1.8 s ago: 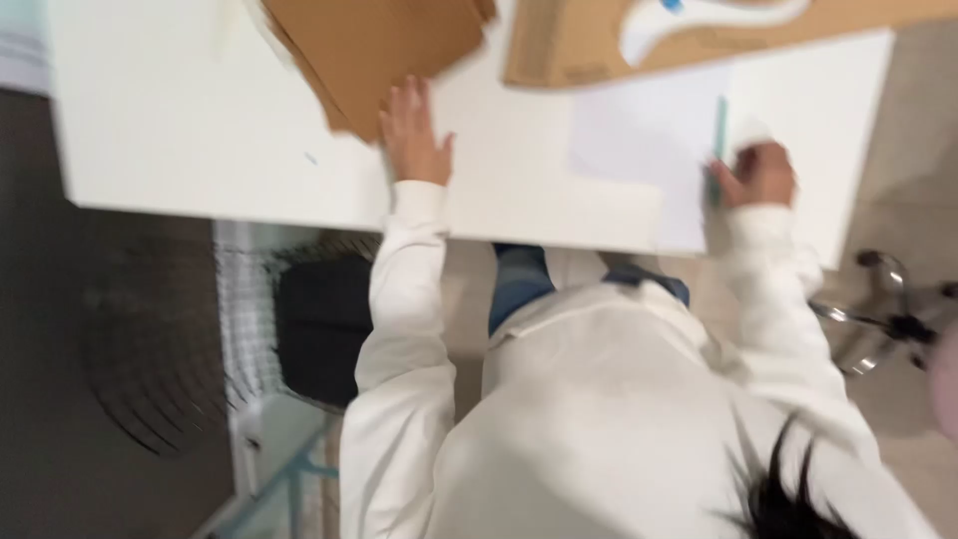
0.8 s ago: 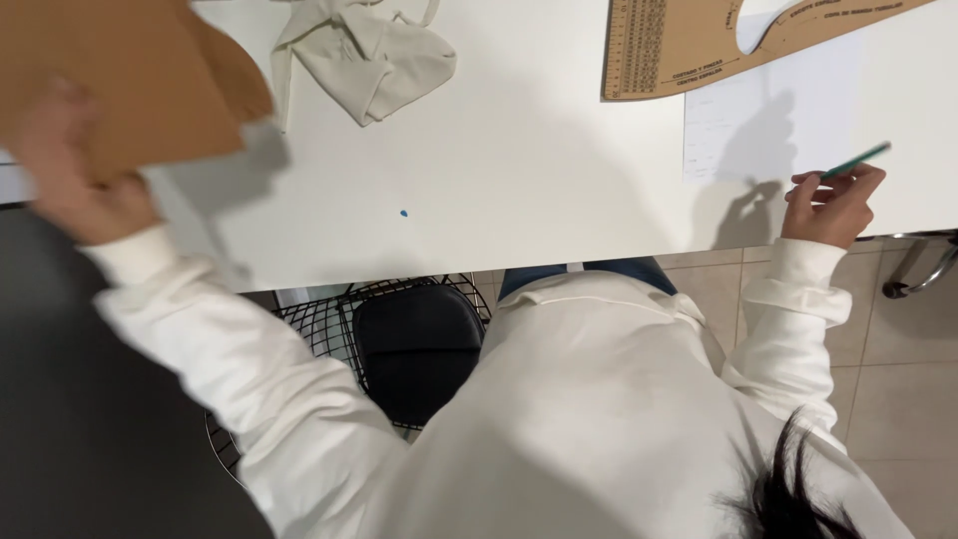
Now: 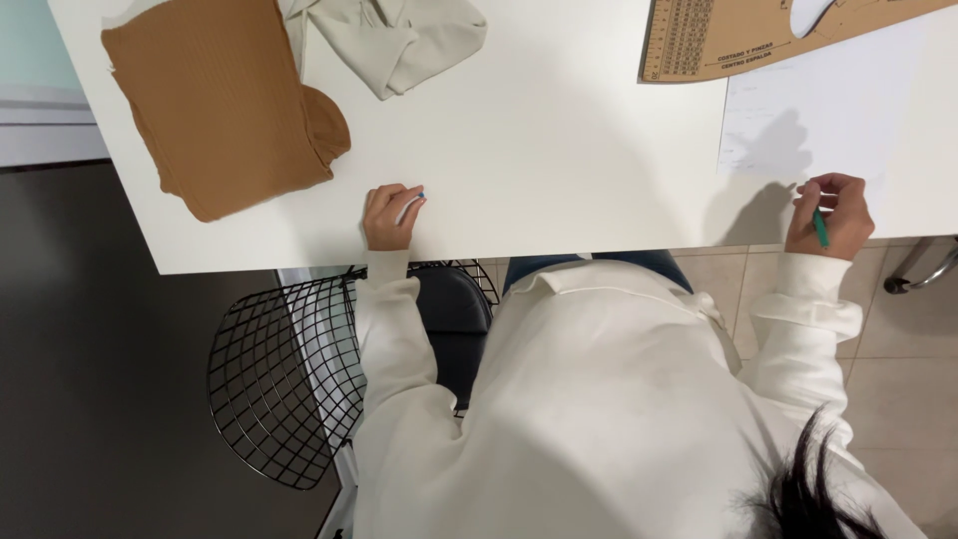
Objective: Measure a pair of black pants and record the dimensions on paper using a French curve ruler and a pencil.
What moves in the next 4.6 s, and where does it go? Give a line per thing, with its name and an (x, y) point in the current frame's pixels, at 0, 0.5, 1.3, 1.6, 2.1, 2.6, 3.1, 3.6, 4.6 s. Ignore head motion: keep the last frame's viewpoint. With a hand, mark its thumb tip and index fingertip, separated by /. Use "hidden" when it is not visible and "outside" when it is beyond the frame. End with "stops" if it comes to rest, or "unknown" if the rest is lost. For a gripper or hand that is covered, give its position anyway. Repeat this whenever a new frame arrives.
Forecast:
green pencil: (819, 223) (817, 254) (832, 284) (871, 236) (805, 218) (805, 215) (824, 184) (820, 61) (645, 11)
tiny blue chalk fragment: (421, 196) (476, 47) (518, 39) (531, 37) (531, 37) (531, 37) hidden hidden hidden
cream garment with straps: (397, 40) (397, 40) outside outside stops
brown French curve ruler: (756, 30) (756, 30) (756, 30) (756, 30) (819, 41) (803, 37) outside outside outside
blue tailor's chalk: (915, 24) (915, 24) (915, 24) (915, 24) (915, 24) (915, 24) (915, 24) (881, 5) hidden
blue tailor's chalk: hidden hidden hidden hidden hidden hidden (677, 47) (677, 47) outside
left hand: (424, 199)/(418, 188) (442, 66)/(446, 59) (410, 23)/(413, 10) (641, 104)/(661, 57) (802, 126)/(829, 81) (778, 109)/(794, 91) (554, 70)/(554, 58) (529, 16)/outside outside
right hand: (816, 186)/(817, 190) (819, 216)/(815, 219) (844, 250)/(843, 249) (862, 226)/(868, 196) (773, 219)/(797, 176) (779, 213)/(795, 175) (795, 179)/(820, 139) (820, 50)/(823, 17) (634, 12)/outside

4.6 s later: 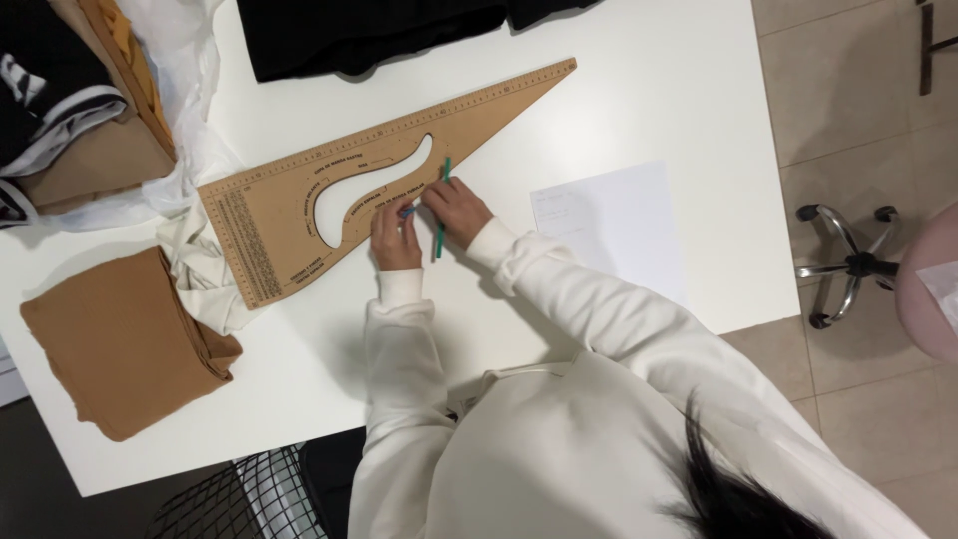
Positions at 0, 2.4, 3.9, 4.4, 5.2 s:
green pencil: (442, 208) hidden outside (608, 50) (531, 165)
folded black garment with paper label: (551, 10) (502, 257) outside outside outside
black pants: (371, 30) (371, 30) (371, 30) (333, 100) (289, 184)
left hand: (411, 214)/(407, 199) (360, 329)/(387, 306) outside unknown
right hand: (435, 211)/(425, 197) (707, 161)/(707, 121) outside (576, 67)/(562, 58) (518, 149)/(477, 136)

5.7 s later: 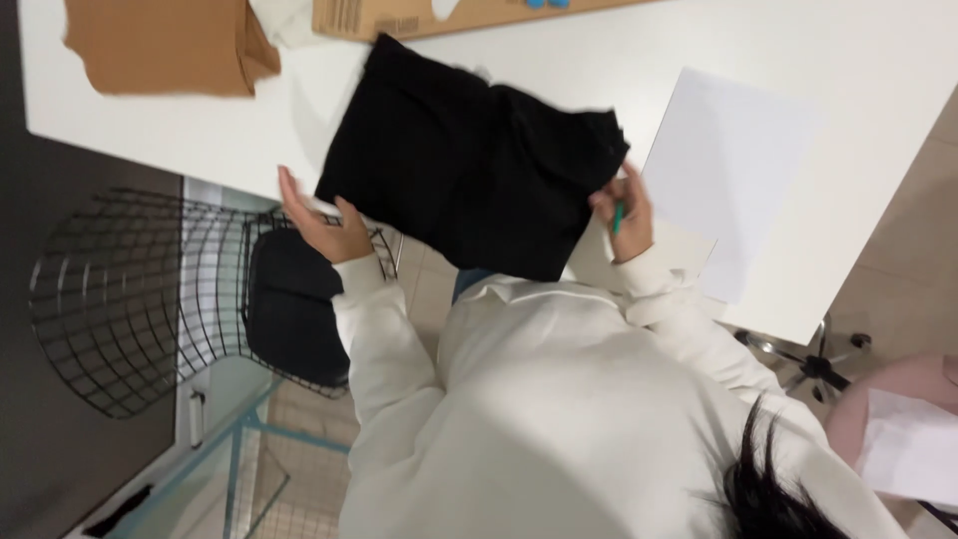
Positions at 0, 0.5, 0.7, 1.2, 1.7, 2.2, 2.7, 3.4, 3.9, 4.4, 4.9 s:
green pencil: (617, 217) (747, 203) (804, 203) (802, 177) (808, 178) (813, 174) (811, 177) (814, 174) (825, 171) (850, 173) (771, 210)
black pants: (472, 162) (454, 173) (461, 167) stops
left hand: (333, 195)/(283, 170) (471, 180)/(437, 131) (465, 175)/(440, 136) (455, 160)/(441, 151) (461, 158)/(447, 153) (465, 156)/(451, 151) (467, 153)/(451, 150) (467, 153)/(453, 148) (462, 157)/(452, 148) (462, 160)/(450, 151) (470, 160)/(459, 148)
right hand: (598, 197)/(618, 161) (733, 187)/(732, 156) (842, 196)/(790, 168) (788, 154)/(758, 174) (773, 148)/(744, 164) (776, 147)/(745, 161) (775, 151)/(744, 164) (778, 147)/(745, 162) (790, 146)/(756, 160) (812, 146)/(782, 163) (717, 196)/(723, 193)

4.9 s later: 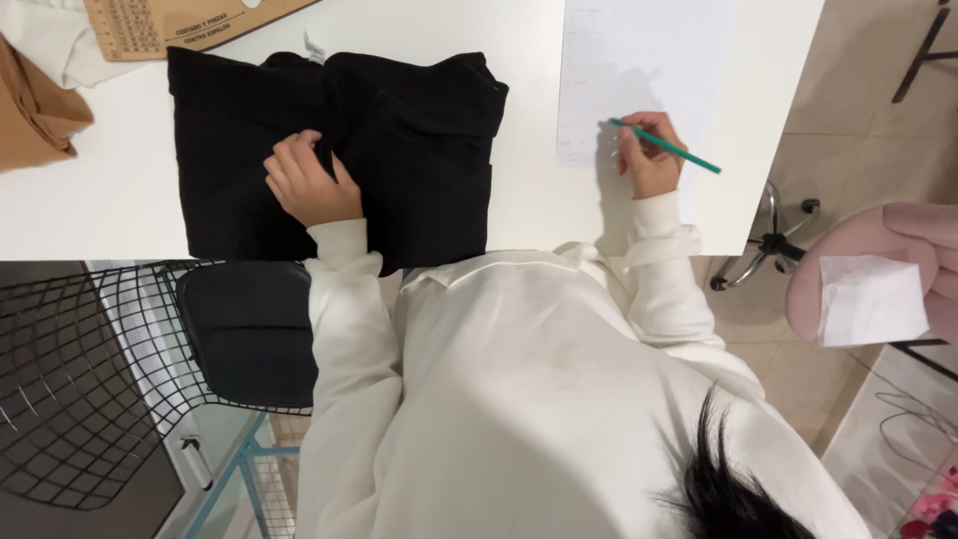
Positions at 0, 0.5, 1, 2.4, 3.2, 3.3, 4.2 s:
green pencil: (665, 145) (641, 157) (639, 155) (667, 73) (578, 136) stops
black pants: (337, 156) (337, 156) (337, 156) (329, 161) (237, 179) (273, 165) (383, 201)
left hand: (338, 144)/(320, 133) (550, 193)/(572, 152) (547, 189)/(570, 151) (447, 181)/(438, 137) outside outside outside
right hand: (623, 129)/(628, 124) (602, 143)/(603, 145) (602, 142)/(602, 145) (641, 120)/(665, 120) (382, 197)/(380, 184) (350, 195)/(343, 189) (481, 189)/(481, 134)

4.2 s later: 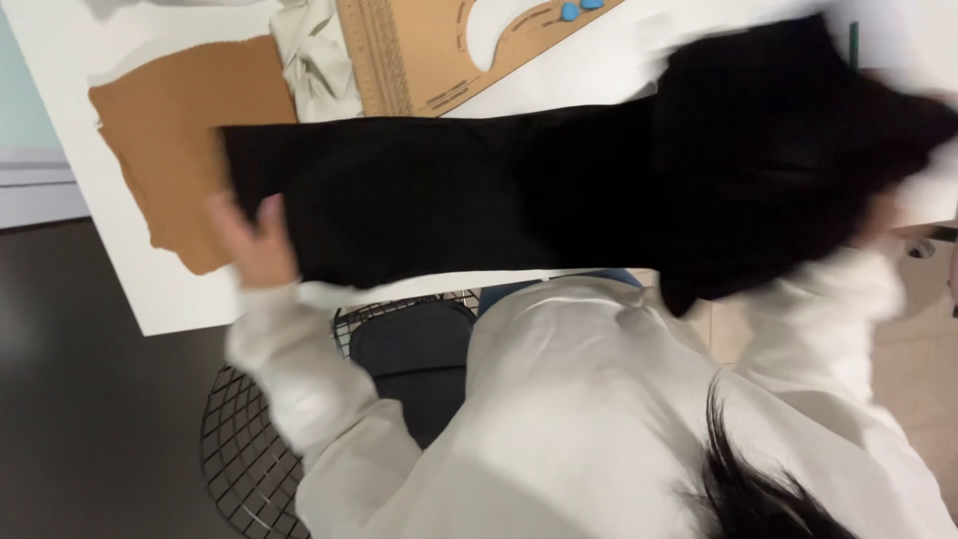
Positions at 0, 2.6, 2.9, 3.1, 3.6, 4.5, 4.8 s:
black pants: (599, 187) (543, 128) (543, 115) (570, 137) (531, 157) (530, 171) (527, 171)
left hand: (272, 200)/(223, 190) outside outside (511, 186)/(507, 194) (537, 248)/(551, 238) (544, 254)/(553, 249) (612, 247)/(633, 231)

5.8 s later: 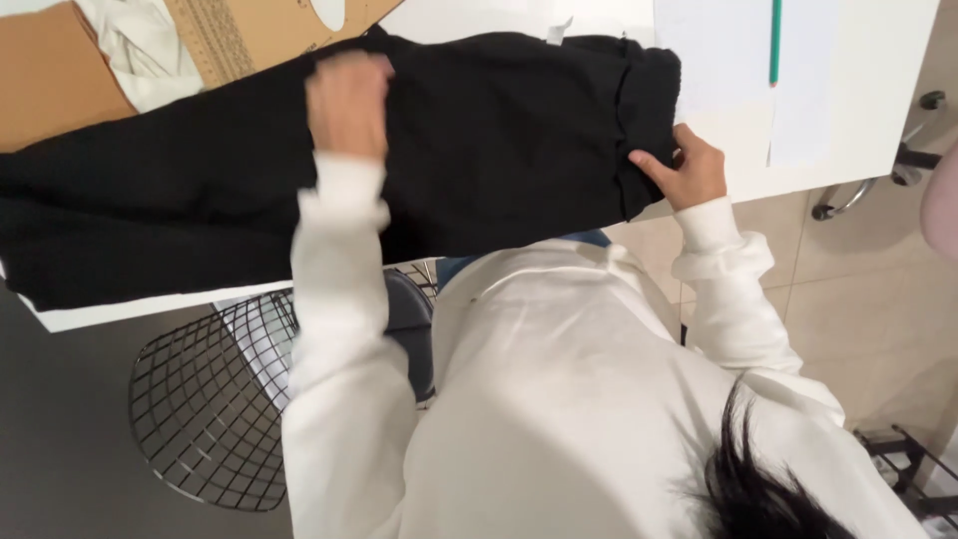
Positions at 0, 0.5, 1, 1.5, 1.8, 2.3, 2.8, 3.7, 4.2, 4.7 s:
black pants: (389, 168) (343, 183) (330, 181) (333, 182) (328, 180) (349, 162) (344, 150) (340, 145) (351, 145) (349, 145)
left hand: (388, 90)/(392, 81) (384, 124)/(369, 118) (362, 112)/(360, 105) (386, 144)/(380, 140) (343, 121)/(336, 106) (306, 27)/(308, 24) (312, 0)/(307, 7) (312, 1)/outside outside outside
right hand: (632, 156)/(662, 140) (631, 144)/(656, 125) (634, 90)/(637, 94) (623, 100)/(626, 83) (627, 104)/(629, 93) (698, 98)/(718, 140) (682, 66)/(675, 63) (662, 51)/(669, 16) (679, 15)/(669, 10) (676, 1)/(649, 26)

